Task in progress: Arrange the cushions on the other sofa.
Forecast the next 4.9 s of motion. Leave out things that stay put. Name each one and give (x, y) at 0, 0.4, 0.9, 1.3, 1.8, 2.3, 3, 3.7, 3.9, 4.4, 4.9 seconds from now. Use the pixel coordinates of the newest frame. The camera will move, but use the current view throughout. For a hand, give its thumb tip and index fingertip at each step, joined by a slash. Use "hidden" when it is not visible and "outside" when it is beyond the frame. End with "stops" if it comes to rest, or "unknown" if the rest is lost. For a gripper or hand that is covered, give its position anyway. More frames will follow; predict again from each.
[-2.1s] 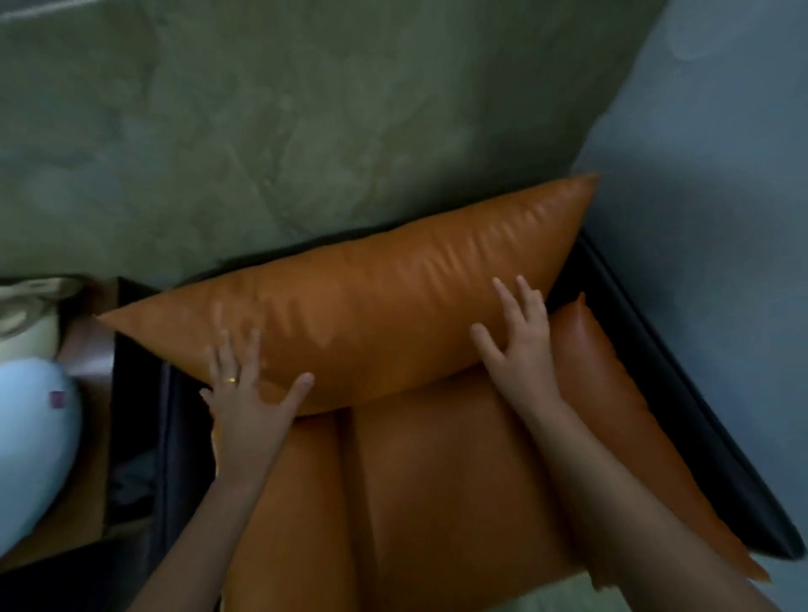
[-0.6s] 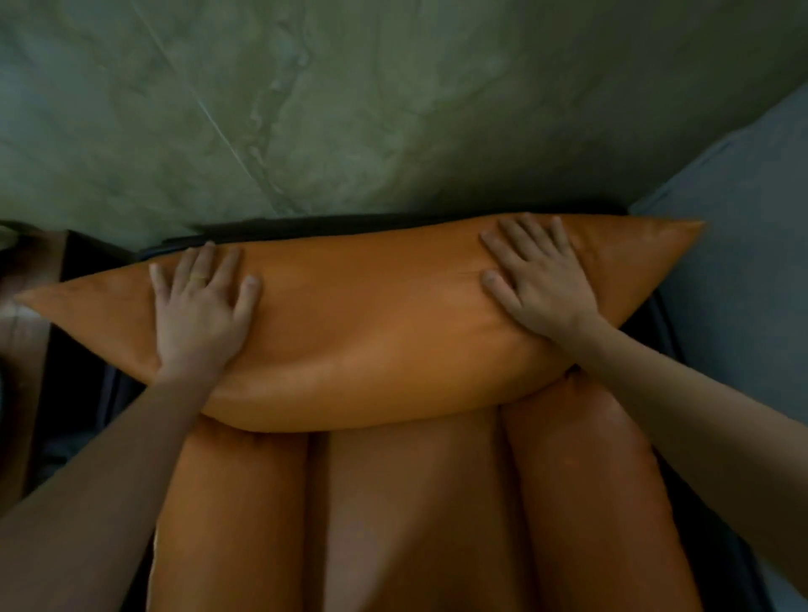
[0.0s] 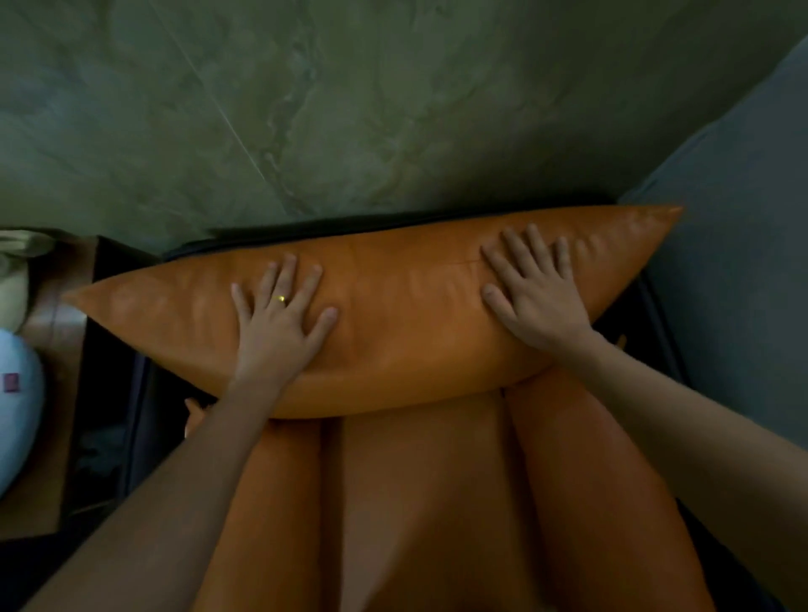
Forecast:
large orange leather cushion: (391, 313) (393, 315) (489, 336) stops
small orange leather cushion: (606, 498) (606, 498) (606, 498) (619, 516) (608, 505) (601, 504) (588, 484) (581, 475) (595, 466) stops
small orange cushion with white zipper: (265, 524) (265, 524) (265, 524) (265, 524) (265, 524) (265, 524) (265, 524) (265, 524) (265, 524) (265, 524) (230, 565)
left hand: (330, 313)/(313, 273) (253, 319)/(235, 281) (488, 404)/(492, 366) (630, 475)/(644, 441) (629, 465)/(646, 431) (646, 509)/(655, 457) (651, 533)/(670, 497) (607, 531)/(620, 456) (554, 526)/(567, 467) (260, 565)/(225, 517) (245, 611)/(172, 611)
right hand: (488, 286)/(492, 246) (532, 298)/(551, 260) (566, 427)/(584, 395) (622, 494)/(655, 473) (649, 553)/(679, 532) (652, 603)/(693, 586) (610, 584)/(642, 548) (613, 600)/outside outside (316, 539)/(315, 479) (190, 588)/(171, 547)

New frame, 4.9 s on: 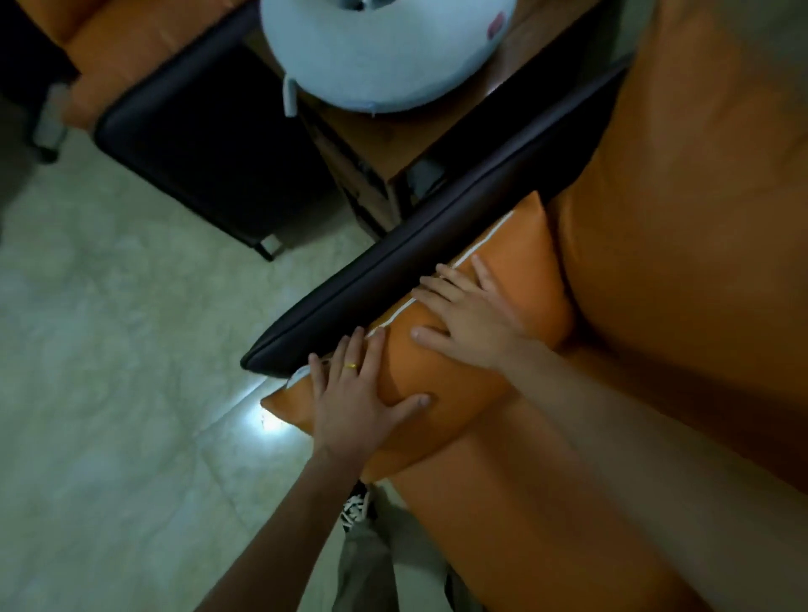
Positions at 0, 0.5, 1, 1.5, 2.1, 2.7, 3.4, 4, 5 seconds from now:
small orange cushion with white zipper: (436, 347) (429, 358) (437, 347) (421, 345) (413, 343) stops
flat orange seat cushion: (562, 492) (562, 492) (562, 492) (562, 492) (562, 492) (556, 508) (549, 511) (547, 524) (552, 517)
left hand: (430, 393)/(380, 327) (372, 408)/(325, 353) (368, 416)/(282, 382) (363, 429)/(282, 386) (428, 570)/(449, 498) (450, 545)/(457, 489) (460, 512)/(466, 477) (436, 506)/(421, 458) (419, 522)/(425, 474)
right hand: (412, 328)/(413, 285) (471, 302)/(485, 250) (468, 326)/(506, 267) (481, 376)/(510, 321) (503, 576)/(541, 549) (495, 585)/(533, 584) (507, 587)/(537, 576) outside outside

